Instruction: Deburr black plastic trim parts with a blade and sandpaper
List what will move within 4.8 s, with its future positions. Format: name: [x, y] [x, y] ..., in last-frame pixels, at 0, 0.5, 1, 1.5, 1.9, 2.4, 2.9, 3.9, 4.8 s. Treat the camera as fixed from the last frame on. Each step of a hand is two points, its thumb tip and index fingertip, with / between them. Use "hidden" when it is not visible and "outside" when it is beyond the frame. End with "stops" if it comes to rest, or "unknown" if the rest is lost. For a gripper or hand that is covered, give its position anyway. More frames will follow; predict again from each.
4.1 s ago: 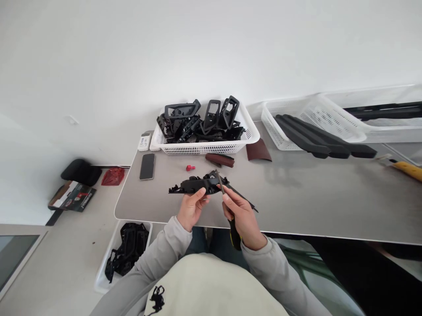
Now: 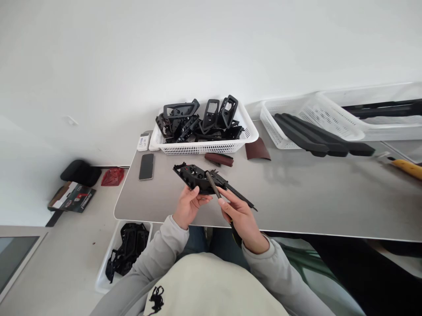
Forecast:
black plastic trim part: [196, 178] [196, 179] [179, 177] [180, 177] [181, 176] [198, 180] [200, 181] [189, 176] [188, 177]
flat file with yellow and black handle: [224, 207] [223, 211] [232, 215] [234, 215] [237, 212] [229, 215] [229, 213] [231, 218] [231, 218]
left hand: [202, 187]/[201, 184] [209, 190]/[206, 187] [198, 186]/[195, 181] [197, 186]/[194, 179] [196, 185]/[193, 179] [207, 194]/[201, 189] [208, 200]/[201, 182] [185, 184]/[184, 177] [185, 183]/[185, 177]
right hand: [218, 198]/[210, 186] [215, 200]/[208, 188] [220, 205]/[211, 191] [221, 204]/[214, 192] [223, 203]/[216, 191] [222, 199]/[214, 188] [225, 200]/[215, 192] [218, 209]/[210, 196] [217, 210]/[209, 197]

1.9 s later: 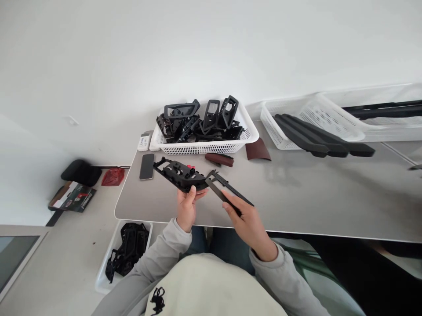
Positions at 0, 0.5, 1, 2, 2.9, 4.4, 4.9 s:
black plastic trim part: [181, 176] [198, 180] [200, 181] [189, 176] [189, 176] [199, 179] [189, 176]
flat file with yellow and black handle: [237, 212] [229, 214] [229, 213] [231, 217] [231, 217] hidden [237, 211]
left hand: [196, 185]/[193, 179] [207, 193]/[202, 189] [209, 200]/[201, 182] [185, 184]/[185, 177] [185, 183]/[185, 177] [204, 188]/[194, 179] [193, 183]/[185, 178]
right hand: [223, 202]/[216, 190] [222, 199]/[214, 188] [225, 199]/[215, 191] [218, 209]/[210, 196] [217, 210]/[209, 197] unknown

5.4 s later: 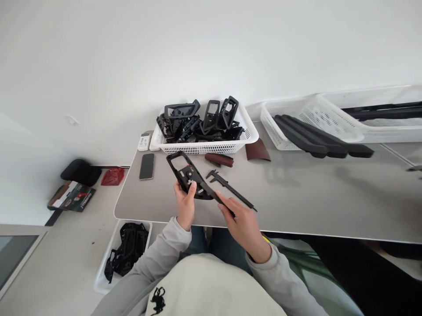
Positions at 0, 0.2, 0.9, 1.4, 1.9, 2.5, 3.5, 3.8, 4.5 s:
black plastic trim part: [189, 176] [190, 176] [186, 181] [185, 184] [191, 187] [189, 184] [198, 188] [206, 195] [201, 215]
flat file with yellow and black handle: [231, 212] [231, 213] [243, 186] [239, 185] [243, 187] [248, 191] stops
folded reddish-brown sandpaper: [219, 160] [219, 160] [219, 160] [219, 160] [219, 160] [206, 174] [220, 196] [224, 191] [215, 206]
left hand: [193, 182]/[185, 178] [192, 182]/[185, 179] [186, 182]/[180, 183] [187, 183]/[181, 184] [192, 187]/[185, 185] [191, 185]/[183, 183] [198, 190]/[193, 188] [202, 194]/[201, 191] [203, 186]/[192, 189]
right hand: [223, 204]/[215, 190] [221, 204]/[213, 191] [238, 183]/[232, 173] [232, 180]/[226, 172] [223, 159]/[226, 149] [215, 176]/[214, 177] [213, 193]/[212, 191] [218, 188]/[216, 183] [208, 202]/[208, 197]

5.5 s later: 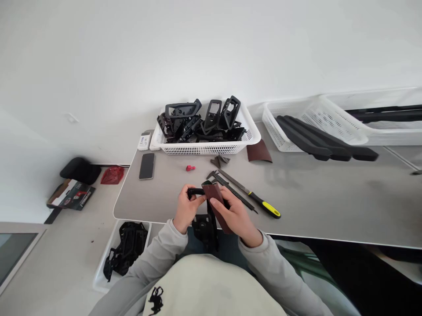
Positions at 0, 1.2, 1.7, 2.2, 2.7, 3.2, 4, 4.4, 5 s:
folded reddish-brown sandpaper: [218, 207] [227, 202] [220, 193] [220, 194] [224, 197] [218, 208] [222, 208] [226, 207] [219, 203]
left hand: [208, 194]/[196, 191] [206, 194]/[201, 191] [210, 199]/[210, 195] [209, 199]/[210, 194] [205, 192]/[204, 194] [199, 186]/[195, 195] [198, 187]/[197, 187] [193, 185]/[203, 188] [200, 191]/[210, 194]
right hand: [213, 195]/[210, 199] [219, 194]/[216, 191] [227, 192]/[216, 199] [227, 192]/[217, 197] [218, 196]/[216, 197] [209, 201]/[208, 194] [213, 199]/[214, 192] [219, 196]/[219, 192] [218, 205]/[211, 204]

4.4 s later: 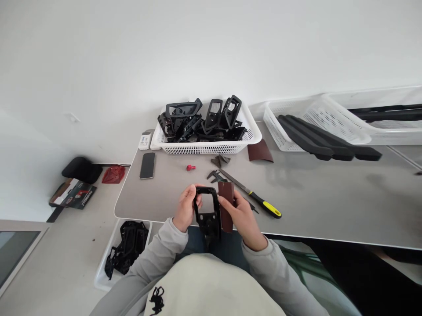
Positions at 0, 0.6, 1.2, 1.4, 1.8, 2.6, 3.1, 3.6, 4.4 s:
black plastic trim part: [208, 217] [206, 217] [207, 215] [207, 214] [207, 209] [206, 205] [207, 212] [212, 219] [209, 215]
folded reddish-brown sandpaper: [226, 206] [219, 202] [221, 201] [230, 209] [229, 209] [223, 207] [233, 212] [232, 211] [239, 201]
left hand: [194, 184]/[203, 188] [201, 191]/[211, 193] [199, 189]/[209, 188] [200, 188]/[209, 188] [211, 196]/[209, 188] [202, 191]/[207, 181] [195, 184]/[200, 182] [201, 185]/[204, 181] [199, 184]/[205, 187]
right hand: [219, 195]/[219, 192] [218, 204]/[211, 204] [221, 204]/[217, 209] [225, 203]/[219, 206] [226, 196]/[221, 197] [219, 206]/[212, 200] [230, 198]/[225, 196] [217, 203]/[214, 196] [229, 191]/[228, 188]

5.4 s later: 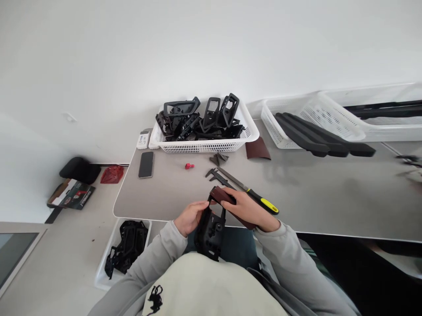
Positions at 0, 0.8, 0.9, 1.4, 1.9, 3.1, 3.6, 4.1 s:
black plastic trim part: [211, 228] [209, 227] [208, 227] [204, 217] stops
folded reddish-brown sandpaper: [228, 202] [220, 202] [221, 202] [234, 206] [223, 213] [222, 198] [222, 200] [224, 192]
left hand: [211, 200]/[216, 204] [214, 209]/[216, 203] [213, 208]/[215, 201] [195, 184]/[201, 202] [201, 186]/[198, 188] [204, 186]/[196, 192] stops
right hand: [223, 200]/[214, 196] [222, 207]/[207, 202] [221, 206]/[208, 202] [225, 198]/[219, 191] [211, 202]/[208, 198] [218, 200]/[211, 196] [219, 203]/[207, 199] [221, 196]/[214, 195]

